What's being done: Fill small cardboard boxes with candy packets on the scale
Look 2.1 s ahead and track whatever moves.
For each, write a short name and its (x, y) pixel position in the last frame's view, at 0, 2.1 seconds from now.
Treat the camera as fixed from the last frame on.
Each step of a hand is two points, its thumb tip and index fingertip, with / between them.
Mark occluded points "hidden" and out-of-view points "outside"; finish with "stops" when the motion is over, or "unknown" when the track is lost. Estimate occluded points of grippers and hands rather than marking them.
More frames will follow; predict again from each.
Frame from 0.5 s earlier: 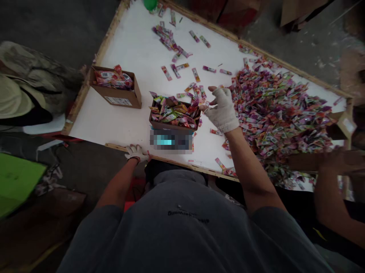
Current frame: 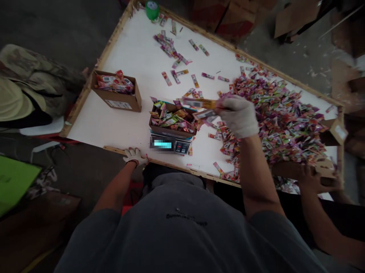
handful of candy packets: (205, 108) (231, 111)
left hand: (149, 159)/(135, 149) (149, 115)/(145, 108)
right hand: (213, 109)/(212, 110) (231, 102)/(223, 107)

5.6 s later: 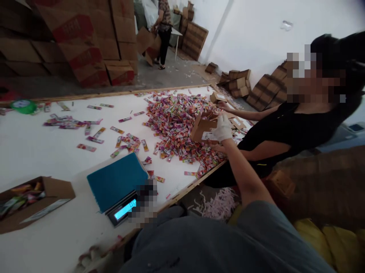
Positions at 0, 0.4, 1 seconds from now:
small cardboard box of candy: (205, 129) (185, 140) (118, 185)
right hand: (210, 129)/(210, 123) (186, 148)/(182, 147) (132, 180)/(124, 176)

